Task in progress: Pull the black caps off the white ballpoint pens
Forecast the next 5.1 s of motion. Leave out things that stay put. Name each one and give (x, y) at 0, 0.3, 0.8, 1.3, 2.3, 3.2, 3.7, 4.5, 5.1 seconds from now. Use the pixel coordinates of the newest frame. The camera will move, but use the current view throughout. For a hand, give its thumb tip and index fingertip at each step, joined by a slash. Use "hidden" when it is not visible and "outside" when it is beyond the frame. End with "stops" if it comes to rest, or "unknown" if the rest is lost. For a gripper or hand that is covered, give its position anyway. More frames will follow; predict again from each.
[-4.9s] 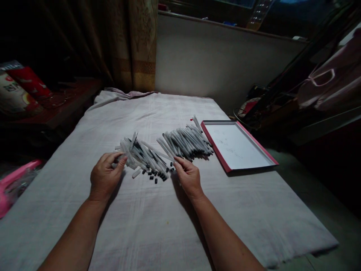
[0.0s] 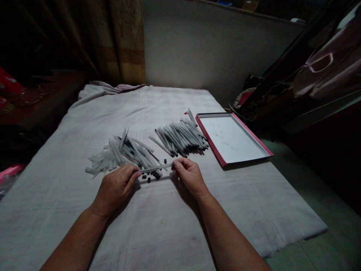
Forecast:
white ballpoint pen: (154, 169) (153, 169) (151, 169) (151, 169) (146, 163) (120, 150) (129, 154) (148, 164) (150, 170)
thin black ink refill: hidden hidden hidden hidden hidden (165, 153) (158, 160) hidden hidden
left hand: (140, 173)/(138, 174) (139, 174)/(138, 174) (142, 177)/(138, 171) (134, 171)/(131, 182) (134, 168)/(132, 169) (106, 157)/(107, 153) (115, 159)/(116, 156) (132, 168)/(135, 163) (139, 172)/(140, 167)
right hand: (172, 161)/(173, 166) (171, 164)/(172, 164) (173, 163)/(173, 161) (174, 162)/(173, 162) (172, 162)/(168, 160) (179, 156)/(180, 157) (169, 167)/(164, 168) (171, 159)/(167, 168) (168, 160)/(172, 181)

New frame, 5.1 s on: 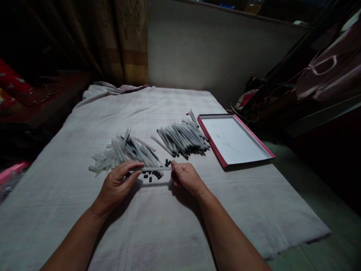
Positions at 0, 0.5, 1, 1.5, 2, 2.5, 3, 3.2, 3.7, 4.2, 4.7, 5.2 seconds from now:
white ballpoint pen: (152, 169) (153, 171) (147, 173) (148, 175) (157, 153) (147, 151) hidden hidden hidden hidden hidden hidden
left hand: (141, 171)/(142, 166) (140, 174)/(139, 182) (134, 170)/(125, 186) (139, 176)/(137, 177) (128, 163)/(128, 167) (120, 164)/(123, 158) (119, 158)/(112, 147) (118, 158)/(116, 147) (123, 159)/(119, 149) (116, 157)/(114, 149) (115, 157)/(114, 149) (132, 171)/(130, 157)
right hand: (169, 160)/(173, 181) (168, 163)/(171, 177) (164, 174)/(160, 176) (159, 173)/(163, 184) (173, 161)/(168, 159) (158, 159)/(157, 157) (190, 161)/(184, 157) (187, 162)/(181, 158) (187, 161)/(181, 158) (177, 163)/(173, 157) (172, 155)/(174, 155) (184, 157)/(182, 159)

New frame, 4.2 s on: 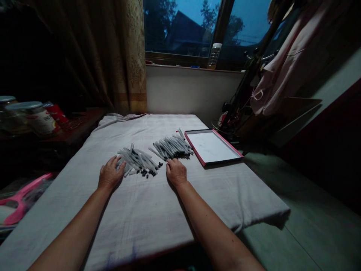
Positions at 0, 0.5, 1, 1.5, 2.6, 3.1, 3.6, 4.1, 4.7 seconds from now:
white ballpoint pen: (157, 154) (156, 154) (158, 154) (149, 165) (151, 169) (151, 170) (151, 169) stops
left hand: (123, 163)/(121, 158) (122, 163)/(121, 159) (134, 170)/(134, 159) (138, 171)/(140, 168) (140, 173)/(140, 175) (140, 173)/(140, 176) (141, 172)/(140, 175) (138, 170)/(137, 174) (138, 170)/(137, 172)
right hand: (168, 165)/(166, 162) (164, 161)/(166, 161) (171, 157)/(171, 160) (161, 159)/(163, 166) (163, 161)/(165, 169) (163, 162)/(165, 168) (163, 163)/(165, 167) (165, 162)/(165, 164) (163, 166)/(159, 164)

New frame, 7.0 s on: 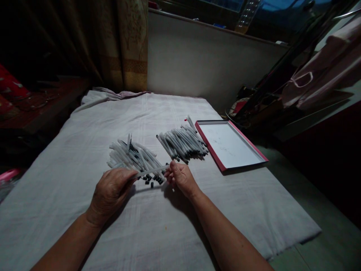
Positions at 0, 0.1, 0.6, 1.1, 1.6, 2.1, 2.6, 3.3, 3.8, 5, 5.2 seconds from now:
white ballpoint pen: (148, 172) (150, 173) (151, 176) (158, 155) (147, 157) hidden hidden hidden hidden hidden hidden
white ballpoint pen: hidden hidden hidden (164, 146) (164, 146) (164, 146) (163, 150) (152, 173) stops
left hand: (132, 181)/(137, 175) (135, 182)/(139, 176) (138, 183)/(135, 183) (107, 163)/(106, 176) (108, 163)/(107, 159) (109, 164)/(109, 161) (109, 165)/(112, 161) (135, 180)/(134, 176) (136, 181)/(134, 180) (134, 180)/(134, 176) (134, 181)/(134, 176)
right hand: (171, 159)/(165, 177) (167, 161)/(165, 180) (164, 164)/(166, 179) (175, 160)/(171, 158) (155, 166)/(153, 162) (172, 157)/(173, 158) (177, 155)/(174, 155) (170, 163)/(172, 175) (170, 165)/(168, 168) (169, 170)/(170, 167) (170, 166)/(170, 165)

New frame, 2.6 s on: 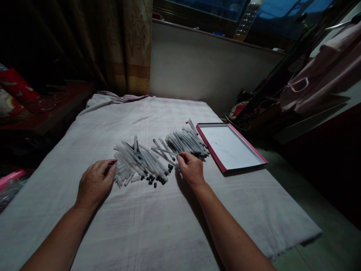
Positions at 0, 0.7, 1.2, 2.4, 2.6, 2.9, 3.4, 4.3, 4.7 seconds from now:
white ballpoint pen: (165, 151) (155, 174) (156, 173) (155, 174) stops
left hand: (114, 165)/(116, 162) (139, 180)/(138, 176) (140, 181)/(138, 180) (139, 180)/(138, 176) (139, 181)/(138, 176) (139, 181)/(138, 177) (140, 181)/(139, 178) (134, 179)/(134, 177) (135, 179)/(135, 177)
right hand: (179, 156)/(176, 156) (173, 163)/(175, 176) (173, 166)/(171, 169) (172, 170)/(173, 168) (173, 167)/(173, 166) (172, 170)/(173, 167) (174, 172)/(173, 167) (177, 169)/(173, 168) (175, 168)/(172, 169)

